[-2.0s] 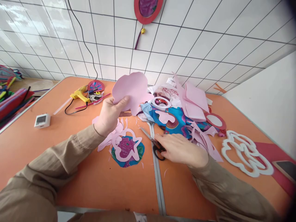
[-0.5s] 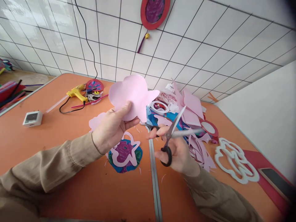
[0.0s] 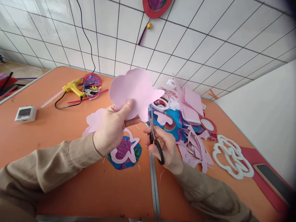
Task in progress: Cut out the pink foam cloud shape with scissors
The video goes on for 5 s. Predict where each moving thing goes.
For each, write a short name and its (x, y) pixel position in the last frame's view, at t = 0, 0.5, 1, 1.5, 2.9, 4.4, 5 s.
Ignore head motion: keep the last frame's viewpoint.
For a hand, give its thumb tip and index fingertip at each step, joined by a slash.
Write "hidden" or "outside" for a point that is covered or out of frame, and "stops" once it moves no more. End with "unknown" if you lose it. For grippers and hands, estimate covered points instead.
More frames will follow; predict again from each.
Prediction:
right hand: (148, 146)/(144, 134) (142, 140)/(143, 134) (145, 142)/(144, 135) (142, 142)/(143, 136) (141, 141)/(144, 138) stops

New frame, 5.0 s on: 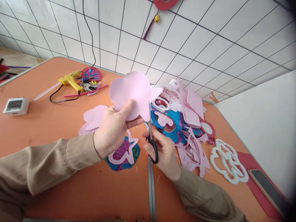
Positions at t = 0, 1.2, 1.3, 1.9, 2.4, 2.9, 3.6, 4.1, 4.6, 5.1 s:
solid pink foam cloud shape: (134, 94) (138, 99) (138, 100) (138, 101) (138, 102) (138, 102) (137, 102) (137, 103) (137, 103) (133, 94)
black-handled scissors: (151, 134) (152, 134) (152, 134) (152, 134) (152, 134) (152, 134) (152, 134) (152, 134) (153, 134) (157, 129)
left hand: (136, 98)/(140, 104) (140, 102)/(142, 107) (139, 103)/(141, 108) (141, 104)/(142, 109) (141, 105)/(141, 110) (143, 105)/(142, 110) (140, 106)/(142, 110) (138, 107)/(141, 109) (137, 106)/(142, 110) (133, 99)/(137, 102)
right hand: (140, 142)/(143, 139) (145, 145)/(144, 138) (145, 145)/(145, 138) (145, 143)/(144, 137) (144, 142)/(145, 138) (143, 141)/(144, 138) (142, 140)/(144, 138) (143, 141)/(145, 139) (144, 142)/(145, 138) (146, 136)/(148, 130)

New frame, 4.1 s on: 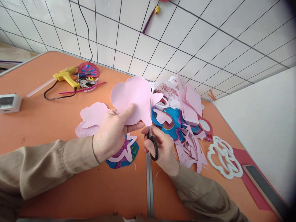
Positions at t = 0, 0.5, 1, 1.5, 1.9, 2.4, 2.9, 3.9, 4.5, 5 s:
solid pink foam cloud shape: (135, 100) (135, 100) (132, 90) (112, 52) (146, 80) (152, 116) (149, 117) (139, 135) (149, 120) (148, 132)
black-handled scissors: (151, 131) (151, 132) (156, 126) (151, 121) (149, 136) (151, 138) (151, 139) (157, 149) stops
hollow pink foam cloud outline: (122, 147) (122, 147) (122, 147) (122, 147) (122, 147) (122, 147) (122, 147) (122, 147) (123, 148) (152, 149)
left hand: (137, 104)/(140, 106) (136, 103)/(140, 107) (132, 95)/(135, 99) (120, 66)/(120, 65) (140, 87)/(141, 87) (150, 119)/(144, 117) (152, 121)/(141, 122) (120, 125)/(114, 131) (113, 137)/(115, 133) (145, 131)/(138, 131)
right hand: (141, 138)/(143, 137) (142, 139)/(144, 135) (145, 134)/(147, 127) (158, 128)/(157, 124) (153, 144)/(153, 137) (152, 139)/(151, 134) (153, 137)/(154, 136) (148, 131)/(153, 133) (158, 119)/(159, 122) (150, 129)/(155, 131)

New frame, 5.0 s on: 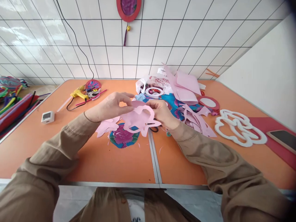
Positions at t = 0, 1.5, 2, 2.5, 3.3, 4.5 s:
solid pink foam cloud shape: (140, 113) (135, 119) (135, 117) (130, 127) (128, 132) (132, 129)
hollow pink foam cloud outline: (140, 120) (134, 124) (118, 133) (129, 129) (127, 134) (131, 130)
right hand: (140, 109)/(146, 112) (138, 114)/(142, 116) (140, 112)/(144, 115) (134, 119)/(140, 122) (133, 121)/(141, 125) (136, 119)/(142, 122)

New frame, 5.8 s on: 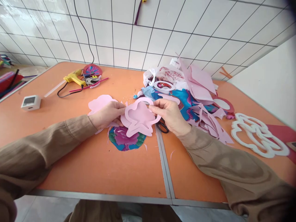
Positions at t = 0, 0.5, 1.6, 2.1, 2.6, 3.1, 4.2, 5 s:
solid pink foam cloud shape: (138, 120) (140, 116) (140, 117) (140, 120) (140, 123) (141, 126) (139, 117) (138, 115)
hollow pink foam cloud outline: (142, 116) (141, 114) (140, 117) (140, 120) (140, 123) (141, 126) (139, 116) (138, 114)
left hand: (134, 111)/(125, 116) (134, 106)/(127, 113) (134, 110)/(129, 116) (132, 114)/(128, 119) (131, 116)/(128, 121) (137, 118)/(128, 124) (132, 110)/(129, 117) (129, 107)/(127, 114)
right hand: (148, 106)/(152, 109) (148, 107)/(151, 109) (146, 109)/(150, 111) (145, 110)/(149, 111) (145, 109)/(146, 105) (145, 109)/(144, 114) (151, 104)/(152, 113) (152, 105)/(155, 116)

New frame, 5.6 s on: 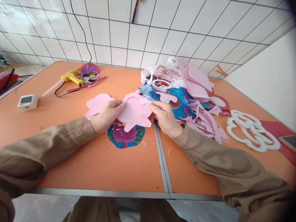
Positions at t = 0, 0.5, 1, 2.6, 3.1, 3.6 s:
solid pink foam cloud shape: (135, 112) (136, 110) (138, 105) (141, 113) (141, 114) (142, 110)
hollow pink foam cloud outline: (135, 111) (136, 110) (139, 105) (141, 113) (141, 114) (142, 110)
left hand: (129, 103)/(124, 111) (126, 97)/(128, 109) (135, 108)/(129, 112) (133, 108)/(127, 119) (133, 105)/(127, 118) (136, 108)/(125, 112)
right hand: (147, 105)/(150, 113) (148, 101)/(153, 112) (153, 98)/(155, 108) (149, 101)/(157, 111) (145, 105)/(154, 112) (148, 102)/(160, 111)

